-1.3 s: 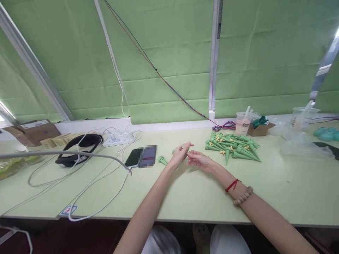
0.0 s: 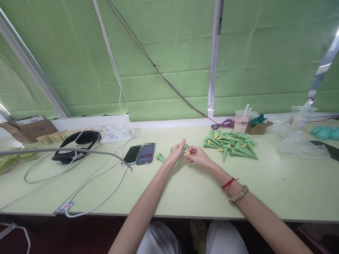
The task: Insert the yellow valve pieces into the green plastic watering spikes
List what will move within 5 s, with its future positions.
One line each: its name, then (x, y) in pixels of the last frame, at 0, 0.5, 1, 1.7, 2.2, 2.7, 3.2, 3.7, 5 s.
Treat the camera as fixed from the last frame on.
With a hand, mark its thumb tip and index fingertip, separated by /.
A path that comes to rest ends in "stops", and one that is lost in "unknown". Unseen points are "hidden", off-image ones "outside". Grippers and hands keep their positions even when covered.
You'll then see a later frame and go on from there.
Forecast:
left hand: (185, 139)/(189, 148) (184, 137)/(191, 147) (187, 138)/(190, 148) (186, 139)/(189, 149) (185, 138)/(190, 144) (181, 137)/(191, 143) (178, 136)/(187, 140) (184, 138)/(190, 144) (188, 140)/(193, 147)
right hand: (182, 154)/(188, 154) (185, 152)/(184, 157) (184, 152)/(190, 153) (184, 152)/(187, 153) (183, 152)/(185, 151) (185, 148)/(184, 153) (186, 147)/(184, 152) (185, 149)/(182, 153) (183, 151)/(180, 157)

